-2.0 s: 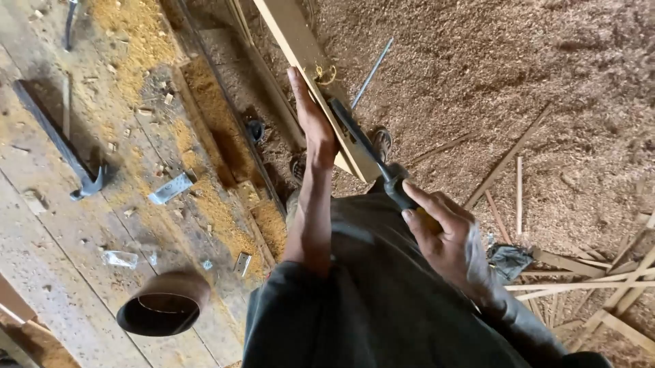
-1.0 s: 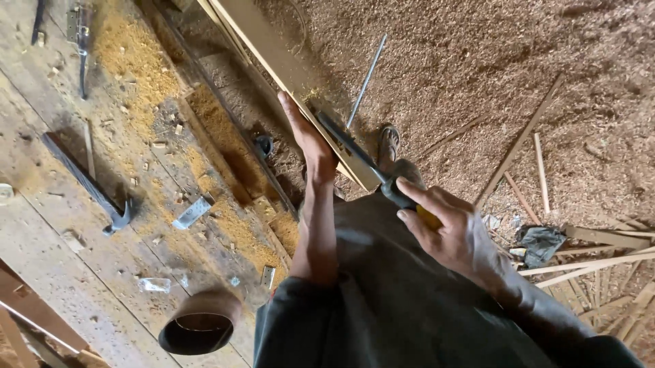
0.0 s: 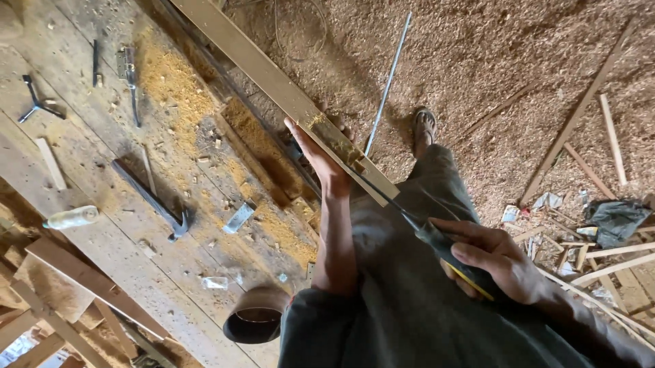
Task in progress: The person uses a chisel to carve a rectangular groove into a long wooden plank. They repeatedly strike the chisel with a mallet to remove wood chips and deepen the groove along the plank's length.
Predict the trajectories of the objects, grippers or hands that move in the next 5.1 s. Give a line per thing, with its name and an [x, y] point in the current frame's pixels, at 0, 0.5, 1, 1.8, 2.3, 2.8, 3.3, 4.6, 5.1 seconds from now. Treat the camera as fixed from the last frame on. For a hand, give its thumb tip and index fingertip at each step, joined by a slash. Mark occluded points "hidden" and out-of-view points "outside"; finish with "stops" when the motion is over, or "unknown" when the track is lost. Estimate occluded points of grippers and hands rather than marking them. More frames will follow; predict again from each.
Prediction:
chisel with black and yellow handle: [414, 223] [412, 223] [415, 218] [385, 182] [415, 164] [484, 73] outside [228, 62] [235, 81]
long wooden plank frame with grooves: [251, 63] [255, 55] [264, 57] [266, 52] [277, 52] [257, 65] [213, 43] [275, 91] [264, 95]
left hand: [284, 122]/[322, 99] [286, 120]/[329, 100] [297, 117]/[335, 98] [316, 115]/[328, 108] [317, 112]/[322, 109] [326, 122]/[299, 112] [359, 162]/[351, 177] [372, 211]/[353, 197] unknown
right hand: [456, 250]/[431, 221] [454, 255]/[434, 223] [460, 245]/[435, 219] [411, 218]/[407, 183] [435, 201]/[432, 168] [471, 109]/[470, 115] outside [194, 8]/[198, 49] [202, 28]/[211, 62]

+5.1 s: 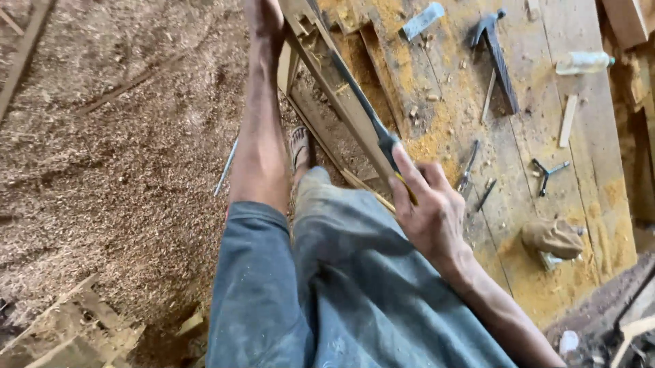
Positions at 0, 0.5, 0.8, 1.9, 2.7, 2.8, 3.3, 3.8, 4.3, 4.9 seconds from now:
chisel with black and yellow handle: [382, 133] [379, 133] [376, 114] [385, 138] [385, 132] [388, 137] [400, 122] [396, 128] [384, 106] [389, 165]
long wooden plank frame with grooves: [360, 127] [368, 129] [370, 123] [370, 127] [382, 124] [382, 123] [398, 126] [393, 126] [394, 127] [388, 131]
right hand: [396, 176]/[397, 149] [394, 182]/[399, 152] [387, 166]/[395, 136] [392, 184]/[404, 153] [397, 177]/[406, 148] [400, 183]/[409, 156] [411, 167]/[421, 142] [411, 174]/[417, 146] [399, 153]/[407, 124] [410, 207]/[410, 178]

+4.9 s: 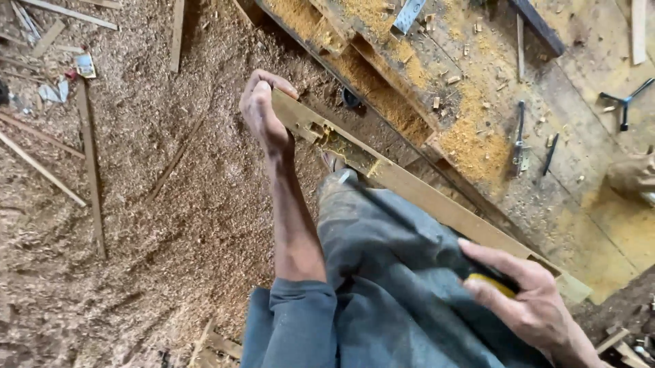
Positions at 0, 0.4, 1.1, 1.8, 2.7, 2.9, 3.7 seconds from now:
chisel with black and yellow handle: [435, 237] [417, 212] [412, 215] [472, 177] [400, 204] [396, 199] [415, 258]
long wooden plank frame with grooves: [422, 195] [395, 192] [388, 194] [405, 202] [400, 203] [397, 205] [387, 249]
left hand: [263, 90]/[284, 92] [262, 102]/[282, 104] [263, 103]/[282, 102] [214, 165]/[192, 152] [260, 100]/[263, 70] [262, 103]/[287, 110] [215, 147]/[268, 141]
right hand: [470, 284]/[461, 246] [458, 253]/[450, 219] [448, 251]/[440, 218] [483, 230]/[489, 192] [432, 242]/[430, 200] [428, 234]/[422, 196] [450, 299]/[443, 257]

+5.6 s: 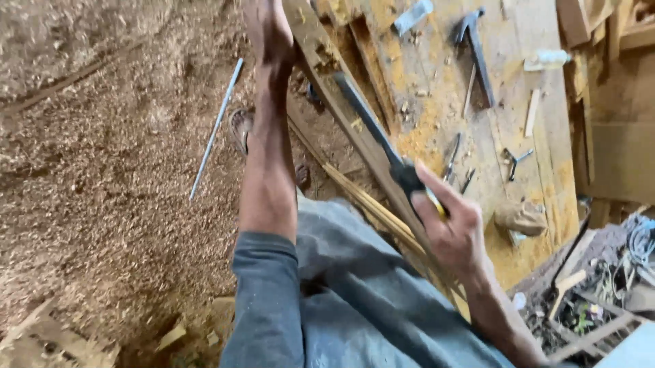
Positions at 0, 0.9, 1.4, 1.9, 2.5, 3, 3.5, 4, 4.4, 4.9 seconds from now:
chisel with black and yellow handle: [395, 162] [404, 152] [403, 144] [406, 147] [406, 159] [412, 163] [408, 164] [412, 164] [404, 157] [403, 152]
right hand: [418, 197]/[421, 165] [425, 198]/[430, 166] [427, 188]/[432, 157] [432, 188]/[434, 156] [424, 191]/[430, 158] [434, 199]/[434, 167] [433, 200]/[435, 169] [437, 205]/[439, 173] [430, 198]/[432, 166] [424, 191]/[428, 157]

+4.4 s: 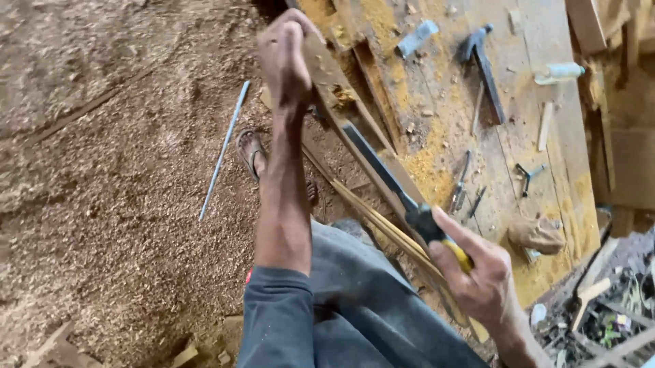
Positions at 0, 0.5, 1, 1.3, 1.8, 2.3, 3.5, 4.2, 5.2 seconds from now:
chisel with black and yellow handle: [410, 205] [408, 202] [416, 200] [507, 194] [511, 248] [386, 297] [211, 40] [197, 25] [223, 80]
long wooden plank frame with grooves: [387, 179] [385, 177] [384, 178] [403, 191] [403, 191] [348, 228] [357, 202] [354, 216] [344, 211]
left hand: [293, 30]/[305, 49] [292, 31]/[311, 48] [297, 27]/[315, 46] [385, 105]/[342, 11] [322, 89]/[354, 5] [360, 108]/[353, 124] [338, 150]/[297, 136] [271, 136]/[319, 149] [268, 148]/[319, 170]
right hand: [438, 251]/[440, 215] [431, 245]/[435, 207] [439, 235]/[439, 197] [489, 236]/[482, 231] [501, 246]/[501, 242] [393, 311]/[388, 301] outside/[162, 33] outside/[141, 9] [176, 17]/[185, 77]

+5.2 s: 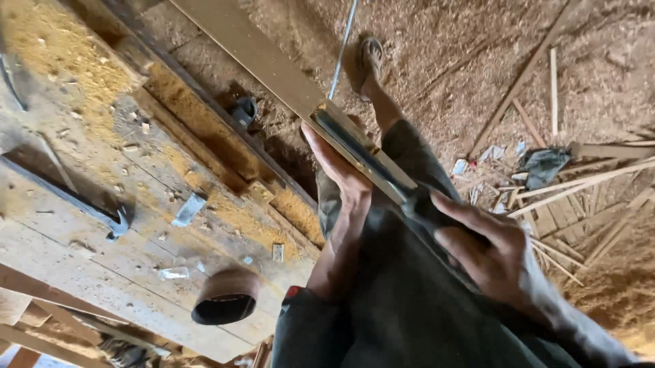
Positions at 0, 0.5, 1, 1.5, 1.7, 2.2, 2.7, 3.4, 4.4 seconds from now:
chisel with black and yellow handle: [405, 194] [440, 223] [425, 214] [430, 209] [432, 218] [411, 200] [422, 212] [430, 220] [413, 206]
long wooden plank frame with grooves: [251, 51] [242, 60] [250, 53] [254, 44] [246, 36] [248, 48] [239, 44] stops
left hand: [365, 139]/[311, 124] [328, 135]/[317, 112] [354, 140]/[303, 124] [371, 135]/[309, 130] [369, 136]/[309, 129] [359, 137]/[304, 132] [348, 140]/[309, 117] [365, 147]/[304, 141] [355, 151]/[304, 138]
right hand: [439, 236]/[434, 196] [480, 267]/[476, 229] [464, 257]/[462, 223] [469, 262]/[469, 225] [473, 262]/[467, 226] [447, 246]/[447, 206] [460, 254]/[456, 218] [464, 262]/[462, 226] [437, 243]/[435, 206]

